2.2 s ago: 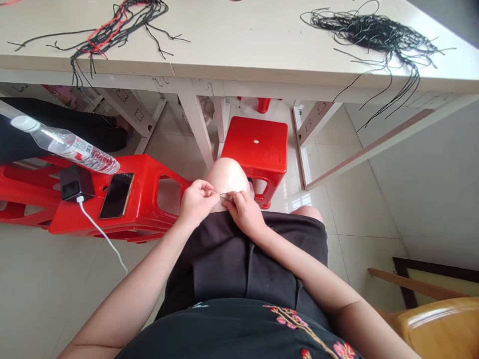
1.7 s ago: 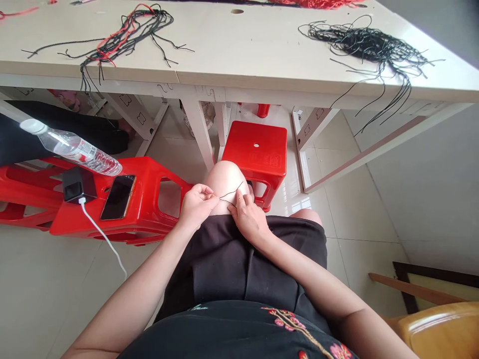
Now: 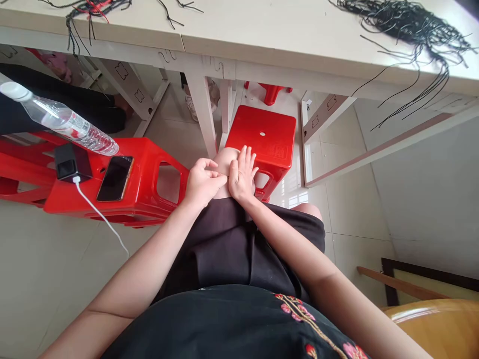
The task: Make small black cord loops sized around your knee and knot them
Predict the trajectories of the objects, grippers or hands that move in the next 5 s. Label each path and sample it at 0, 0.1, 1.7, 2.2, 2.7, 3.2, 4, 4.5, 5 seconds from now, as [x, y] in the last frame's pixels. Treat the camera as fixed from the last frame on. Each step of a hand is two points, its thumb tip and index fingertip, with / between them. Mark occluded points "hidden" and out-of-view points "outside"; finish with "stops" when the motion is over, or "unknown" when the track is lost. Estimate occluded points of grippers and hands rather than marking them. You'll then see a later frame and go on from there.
thin black cord: [228, 177] [226, 177] [225, 163] [226, 159] [226, 160] [224, 161] stops
right hand: [233, 163]/[242, 149] [233, 155]/[241, 143] [233, 131]/[241, 125] [232, 122]/[236, 123] [230, 123]/[234, 127] [230, 123]/[235, 127] [228, 124]/[235, 127] stops

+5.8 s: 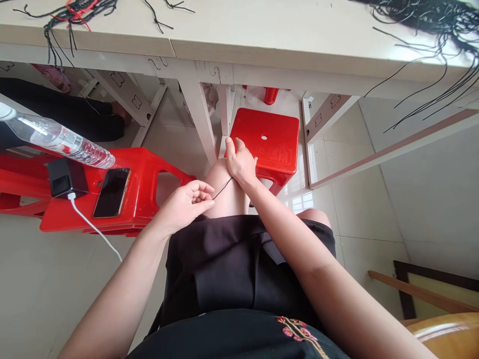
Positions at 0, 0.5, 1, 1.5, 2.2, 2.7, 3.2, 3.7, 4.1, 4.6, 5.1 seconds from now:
thin black cord: [222, 188] [216, 192] [215, 190] [213, 191] [229, 178] [232, 175] [237, 176] [239, 184] [230, 190] [228, 196] [225, 200]
left hand: [215, 202]/[212, 194] [207, 197]/[206, 196] [200, 197]/[198, 196] [197, 208]/[196, 200] [232, 181]/[228, 173] [231, 178]/[235, 165] [232, 175]/[227, 165] [232, 181]/[214, 174] [229, 191]/[216, 185] [225, 196]/[214, 191] [221, 204]/[212, 199]
right hand: [227, 137]/[233, 139] [227, 137]/[229, 142] [229, 137]/[229, 145] [228, 138]/[227, 148] [234, 137]/[238, 136] [239, 134]/[237, 140] [253, 136]/[232, 143] [236, 188]/[239, 174] [234, 190]/[231, 192] [233, 194]/[233, 200] [232, 193]/[231, 196]

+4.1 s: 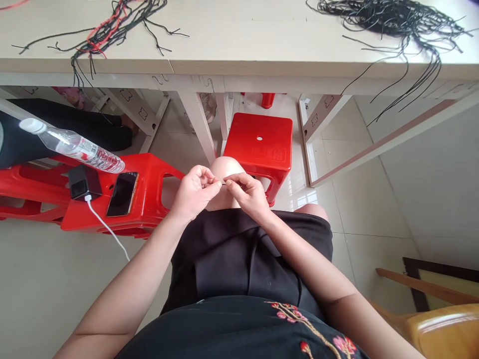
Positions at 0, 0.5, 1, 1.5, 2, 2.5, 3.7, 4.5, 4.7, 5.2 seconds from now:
thin black cord: [224, 182] [223, 188] [221, 194] [221, 193] [214, 178] [216, 171] [228, 194] [219, 199] [221, 199] [216, 181]
left hand: [222, 184]/[211, 179] [220, 189]/[211, 185] [217, 197]/[210, 193] [214, 200]/[207, 196] [210, 184]/[202, 176] [210, 176]/[202, 165] [222, 198]/[214, 196] [217, 200]/[208, 197] [216, 196]/[207, 193] [211, 186]/[202, 175]
right hand: [227, 182]/[225, 185] [227, 187]/[228, 192] [226, 186]/[227, 190] [226, 221]/[227, 201] [203, 199]/[217, 166] [202, 182]/[215, 152] [229, 188]/[228, 194] [219, 215]/[223, 189] [210, 211]/[219, 183] [207, 191]/[217, 160]

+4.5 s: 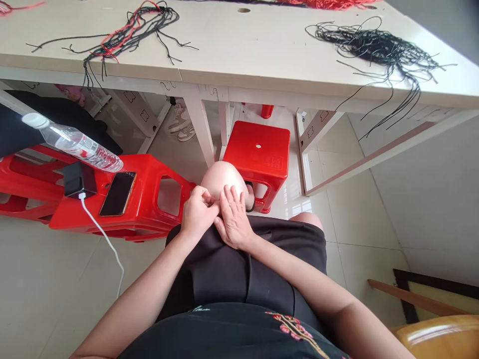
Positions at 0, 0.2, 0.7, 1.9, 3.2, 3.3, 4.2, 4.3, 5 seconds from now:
thin black cord: [218, 202] [220, 203] [216, 184] [211, 180] [207, 180] [208, 181] [206, 181] [206, 181] [212, 180]
left hand: [216, 203]/[207, 200] [215, 199]/[207, 196] [211, 189]/[203, 178] [203, 183]/[197, 175] [201, 179]/[202, 174] [203, 183]/[202, 179] [201, 185]/[201, 179] [200, 184]/[200, 179] [210, 183]/[216, 177]
right hand: [217, 218]/[223, 193] [208, 214]/[219, 187] [206, 194]/[217, 165] [201, 184]/[213, 155] [198, 186]/[211, 157] [199, 187]/[211, 157] [197, 187]/[211, 158] [197, 187]/[211, 158] [202, 187]/[211, 159]

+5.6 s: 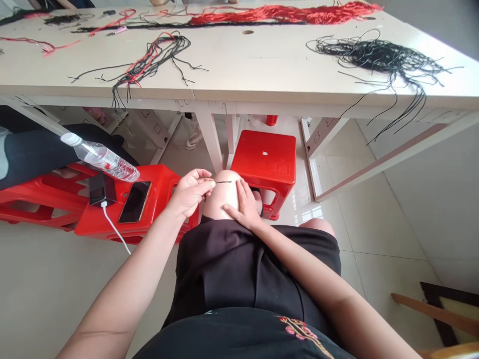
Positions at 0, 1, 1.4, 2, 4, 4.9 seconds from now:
thin black cord: [220, 182] [234, 168] [272, 214] [285, 213] [200, 196] [249, 208]
left hand: [217, 185]/[210, 176] [227, 142]/[205, 145] [280, 189]/[254, 179] [278, 210]/[260, 202] [215, 157]/[155, 151] [246, 189]/[223, 183]
right hand: [224, 209]/[238, 183] [367, 238]/[362, 215] [272, 239]/[258, 229] [309, 217]/[300, 212] [216, 246]/[204, 219] [267, 221]/[263, 219]

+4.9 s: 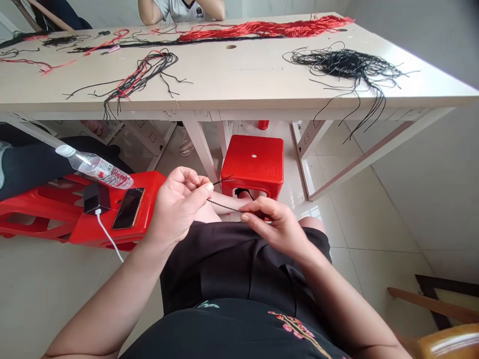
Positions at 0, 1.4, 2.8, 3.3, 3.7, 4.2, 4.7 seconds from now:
thin black cord: [222, 205] [242, 213] [248, 204] [248, 206] [249, 210] stops
left hand: [217, 188]/[197, 183] [244, 217]/[225, 213] [250, 203]/[236, 204] [251, 205]/[237, 204] [252, 205]/[236, 204] [249, 208]/[236, 206] [248, 214]/[237, 202]
right hand: [240, 217]/[238, 216] [247, 204]/[249, 200] [250, 205]/[250, 205] [253, 214]/[248, 211] [252, 216]/[249, 215] [250, 221]/[245, 215] [252, 226]/[244, 212]

